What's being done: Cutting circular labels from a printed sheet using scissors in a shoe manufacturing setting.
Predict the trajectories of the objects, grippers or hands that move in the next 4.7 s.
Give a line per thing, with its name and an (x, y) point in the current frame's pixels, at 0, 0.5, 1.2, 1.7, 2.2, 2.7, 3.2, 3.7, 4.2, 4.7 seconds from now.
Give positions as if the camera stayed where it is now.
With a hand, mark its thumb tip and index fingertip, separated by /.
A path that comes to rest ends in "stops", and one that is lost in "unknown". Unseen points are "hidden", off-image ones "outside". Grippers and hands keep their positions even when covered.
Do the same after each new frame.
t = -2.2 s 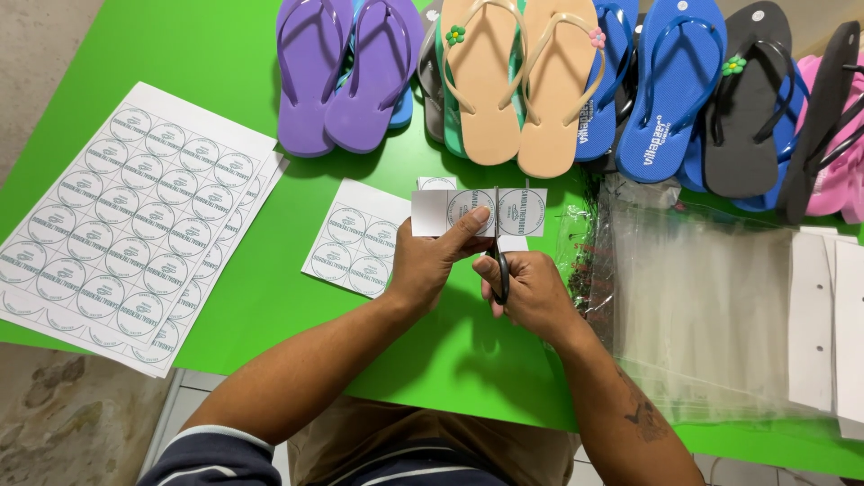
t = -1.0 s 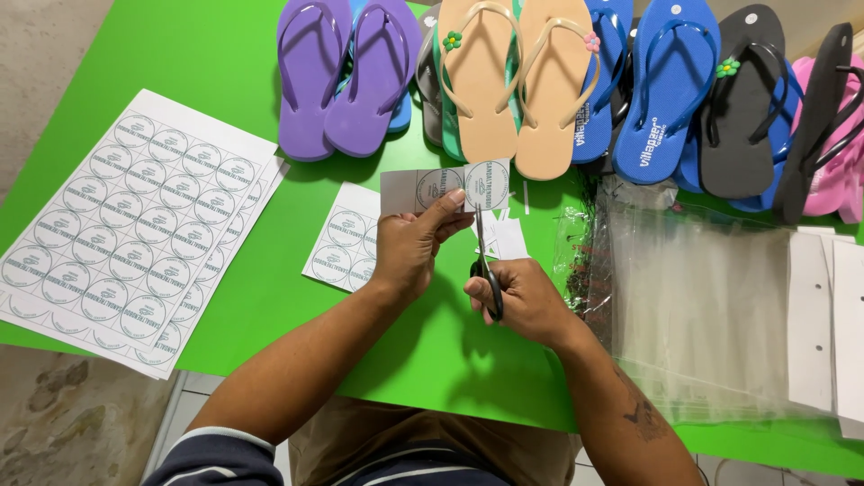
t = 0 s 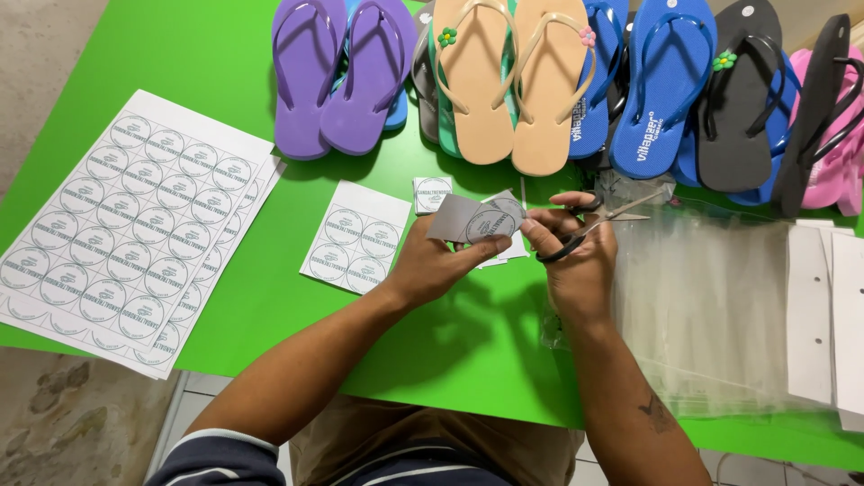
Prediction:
black-handled scissors: (594, 221) (584, 223) (602, 224) (599, 225) (593, 226) (589, 226) (587, 226) stops
small square printed label: (504, 213) (464, 190) (417, 163) (434, 175) (440, 189) (438, 193) (437, 194) (431, 183) stops
printed label strip with blank end: (470, 220) (500, 205) (538, 188) (529, 191) (518, 196) (516, 197) (514, 198) (512, 198) (503, 244) (498, 200)
left hand: (506, 248)/(498, 232) (497, 239)/(495, 232) (429, 170)/(427, 162) (426, 170)/(420, 158) (436, 180)/(423, 165) (439, 184)/(425, 172) (439, 187)/(425, 173) (491, 208)/(481, 197) (494, 253)/(488, 249) (489, 212)/(479, 212)
right hand: (522, 220)/(556, 203) (524, 216)/(564, 204) (559, 206)/(593, 200) (552, 210)/(589, 200) (541, 211)/(579, 201) (540, 214)/(577, 202) (538, 214)/(574, 202) (538, 214)/(573, 202) (528, 215)/(564, 199) (532, 214)/(566, 203)

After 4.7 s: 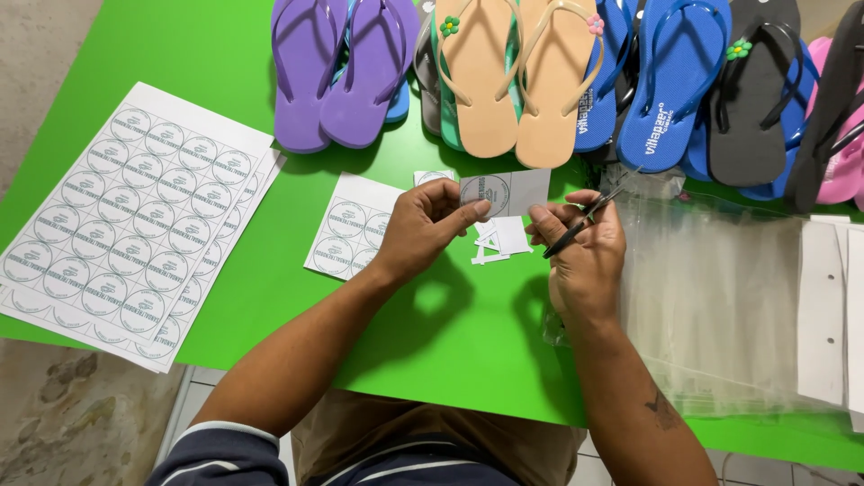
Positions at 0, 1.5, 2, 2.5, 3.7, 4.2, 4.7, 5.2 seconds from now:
black-handled scissors: (585, 220) (496, 250) stops
printed label strip with blank end: (499, 194) (483, 189) (484, 189) (483, 189) (479, 187) (475, 187) (476, 201) (475, 201)
left hand: (490, 207)/(480, 207) (477, 193)/(467, 201) (476, 192)/(466, 201) (477, 192)/(467, 203) (472, 189)/(463, 200) (473, 187)/(463, 195) (480, 198)/(468, 208) (480, 197)/(468, 207)
right hand: (534, 209)/(569, 198) (482, 249)/(484, 298) (479, 250)/(485, 299) (478, 247)/(484, 298) (474, 247)/(486, 304) (468, 249)/(483, 304) stops

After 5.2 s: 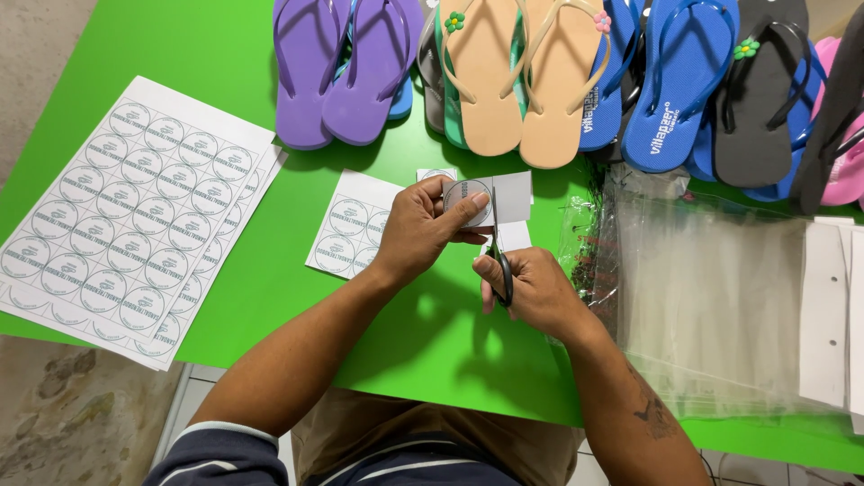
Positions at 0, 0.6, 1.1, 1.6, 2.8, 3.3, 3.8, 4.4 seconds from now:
black-handled scissors: (495, 251) (495, 251) (497, 252) (498, 252) (497, 250) (497, 249) (528, 228) (592, 222)
printed label strip with blank end: (481, 200) (479, 199) (479, 211) (481, 213) (477, 210) (473, 212) (459, 213) (496, 217)
left hand: (485, 196)/(473, 207) (484, 195)/(472, 205) (483, 198)/(476, 203) (485, 202)/(479, 206) (484, 200)/(477, 203) (484, 200)/(476, 203) (474, 198)/(469, 191) (506, 237)/(485, 170)
right hand: (472, 253)/(487, 304) (472, 253)/(488, 307) (471, 253)/(485, 301) (474, 252)/(485, 299) (474, 251)/(492, 305) (472, 252)/(493, 304) (534, 209)/(488, 264) (522, 214)/(546, 202)

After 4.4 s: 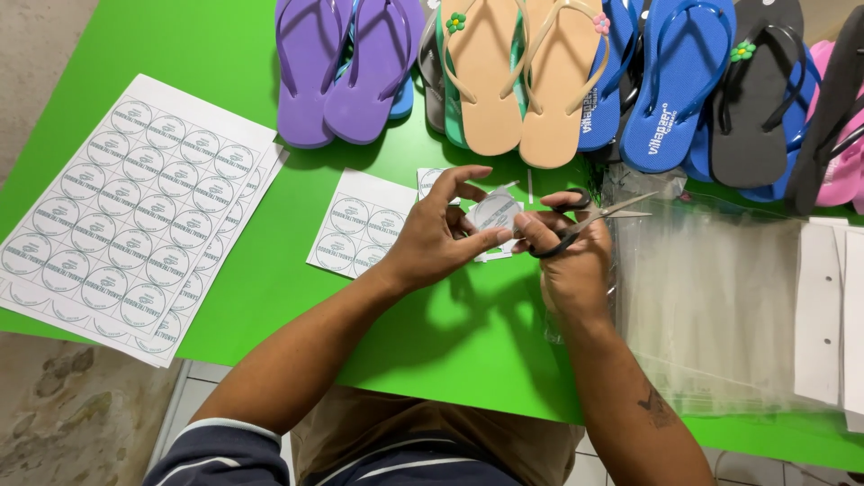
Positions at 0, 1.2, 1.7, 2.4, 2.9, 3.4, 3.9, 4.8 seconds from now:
black-handled scissors: (590, 220) (600, 221) (595, 222) (594, 224) (594, 229) (589, 228) (581, 228) (544, 240)
printed label strip with blank end: (495, 215) (517, 192) (510, 197) (453, 162) (447, 185) (438, 184) stops
paper piece with four round labels: (359, 225) (359, 225) (359, 225) (359, 225) (359, 225) (359, 225) (361, 236) (423, 273)
left hand: (506, 235)/(485, 169) (482, 194)/(479, 201) (482, 188)/(476, 185) (432, 162)/(415, 137) (426, 184)/(415, 154) (415, 163)/(413, 158) (381, 239)/(370, 174) (455, 230)/(455, 214)
right hand: (521, 212)/(545, 200) (534, 209)/(561, 197) (526, 211)/(555, 198) (532, 207)/(553, 200) (532, 212)/(551, 203) (529, 212)/(549, 203) (518, 213)/(542, 204) (475, 250)/(500, 218)

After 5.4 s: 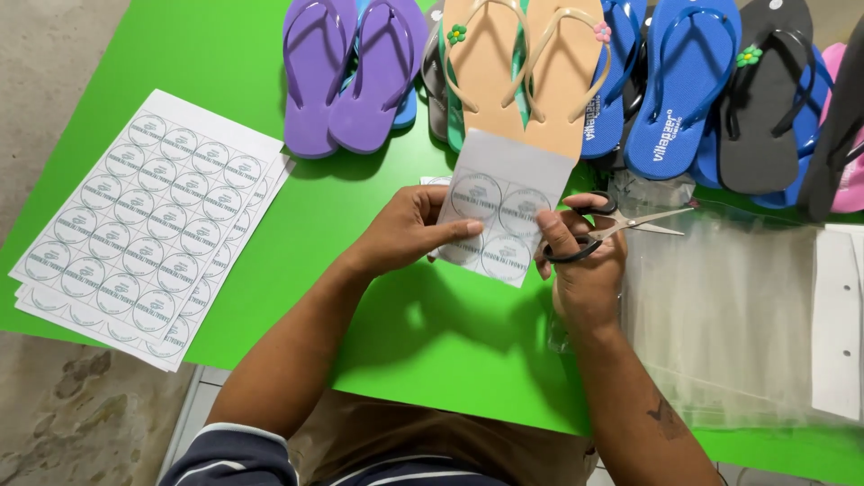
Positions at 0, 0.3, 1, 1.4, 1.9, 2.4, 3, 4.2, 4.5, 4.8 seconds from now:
black-handled scissors: (610, 229) (527, 238) (482, 269) (484, 267) stops
paper piece with four round labels: (501, 209) (447, 144) (451, 163) (456, 166) (455, 169) (455, 168) (453, 165) (447, 163) (461, 176) (458, 176)
left hand: (484, 230)/(480, 222) (446, 168)/(441, 149) (462, 185)/(457, 168) (464, 188)/(459, 170) (469, 190)/(463, 172) (469, 189)/(463, 173) (463, 187)/(457, 169) (458, 183)/(451, 164) (472, 195)/(465, 176) (473, 194)/(465, 177)
right hand: (545, 211)/(569, 204) (517, 230)/(488, 255) (463, 274)/(469, 316) (464, 270)/(471, 317) (463, 270)/(470, 316) (463, 268)/(472, 315) (461, 266)/(476, 315) (459, 268)/(480, 315) (462, 264)/(477, 313) (464, 263)/(477, 312)

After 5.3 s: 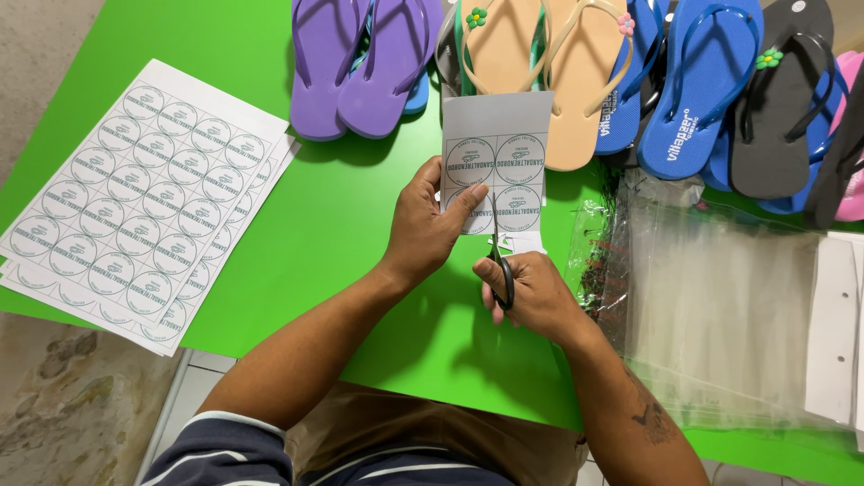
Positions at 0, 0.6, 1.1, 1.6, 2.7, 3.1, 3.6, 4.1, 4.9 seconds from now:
paper piece with four round labels: (494, 163) (486, 165) (496, 178) (494, 177) (499, 190) (498, 189) (496, 189) (493, 188) (498, 200)
left hand: (486, 186)/(480, 167) (473, 172)/(468, 161) (480, 184)/(476, 167) (480, 181)/(476, 165) (486, 187)/(481, 171) stops

